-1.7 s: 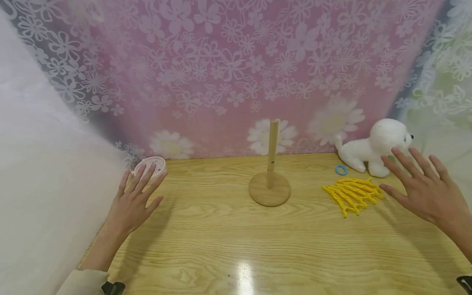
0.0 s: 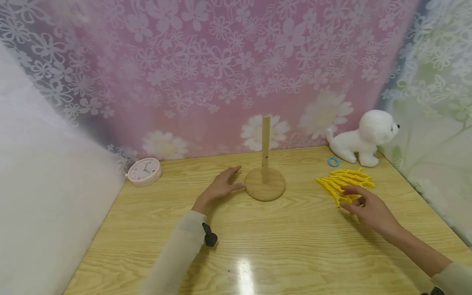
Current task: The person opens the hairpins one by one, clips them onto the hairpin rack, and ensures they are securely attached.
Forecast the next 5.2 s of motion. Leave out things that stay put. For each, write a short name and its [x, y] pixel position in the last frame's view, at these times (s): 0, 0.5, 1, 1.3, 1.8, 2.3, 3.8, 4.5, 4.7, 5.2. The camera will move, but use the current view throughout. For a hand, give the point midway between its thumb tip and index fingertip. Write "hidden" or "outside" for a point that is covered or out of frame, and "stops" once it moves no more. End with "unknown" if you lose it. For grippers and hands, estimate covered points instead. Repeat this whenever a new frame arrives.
yellow hairpin: [330, 190] [330, 190] [311, 193] [311, 193] [309, 194] [304, 184] [271, 178] stops
left hand: [248, 174] [261, 181] [260, 181] unknown
right hand: [345, 194] [340, 200] [326, 197] [325, 200] [325, 199] [320, 187] [287, 175] stops

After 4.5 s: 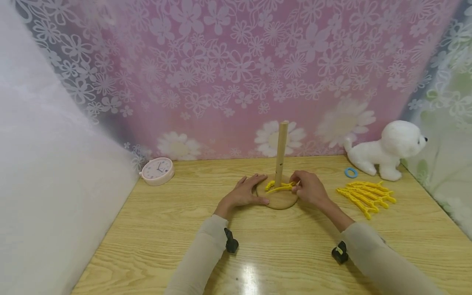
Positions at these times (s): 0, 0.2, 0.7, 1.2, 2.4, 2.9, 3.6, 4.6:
yellow hairpin: [355, 201] [355, 201] [355, 201] [355, 201] [355, 201] [338, 197] [324, 194] [310, 177]
right hand: [296, 185] [295, 185] [298, 185] [317, 188] [368, 208] [350, 205] [338, 202] [327, 181]

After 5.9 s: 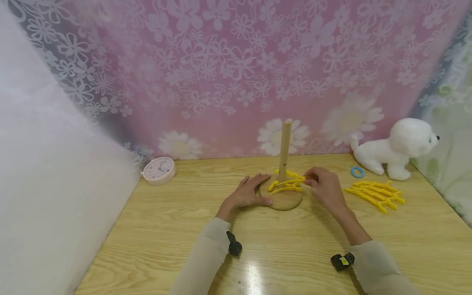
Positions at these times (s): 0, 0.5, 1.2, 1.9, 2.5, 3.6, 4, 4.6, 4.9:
yellow hairpin: [369, 198] [369, 198] [369, 198] [369, 198] [369, 198] [369, 198] [369, 198] [353, 202] [350, 201]
right hand: [310, 178] [305, 180] [302, 182] [300, 183] [307, 175] [377, 191] [384, 202] [369, 205] [365, 203]

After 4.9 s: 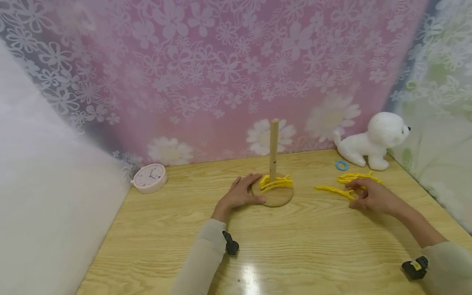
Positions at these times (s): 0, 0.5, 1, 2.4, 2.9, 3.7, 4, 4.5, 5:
yellow hairpin: [336, 190] [334, 189] [320, 174] [278, 172] [276, 175] stops
right hand: [350, 194] [349, 189] [336, 176] [296, 171] [293, 173] [290, 174] [290, 175] [301, 176] [335, 178]

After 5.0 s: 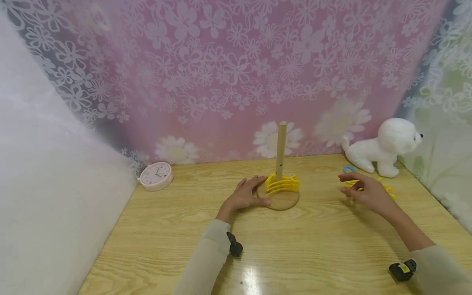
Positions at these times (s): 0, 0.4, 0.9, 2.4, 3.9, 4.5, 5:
yellow hairpin: [366, 191] [366, 191] [366, 191] [350, 194] [301, 171] [286, 173] [283, 173]
right hand: [343, 184] [371, 189] [381, 194] [369, 192] [318, 172] [304, 172] [300, 172]

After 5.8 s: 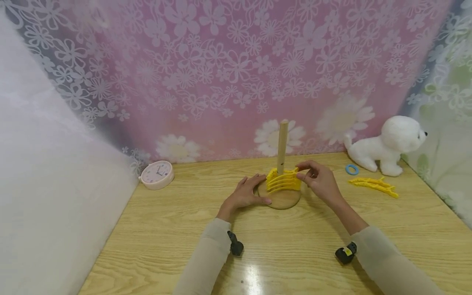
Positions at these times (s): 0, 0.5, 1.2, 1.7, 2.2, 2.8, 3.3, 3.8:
yellow hairpin: [375, 186] [375, 186] [375, 186] [375, 186] [375, 186] [374, 187] [374, 196] [371, 196]
right hand: [301, 170] [302, 172] [321, 179] [367, 181] [395, 186] [392, 192] [391, 197] [387, 200]

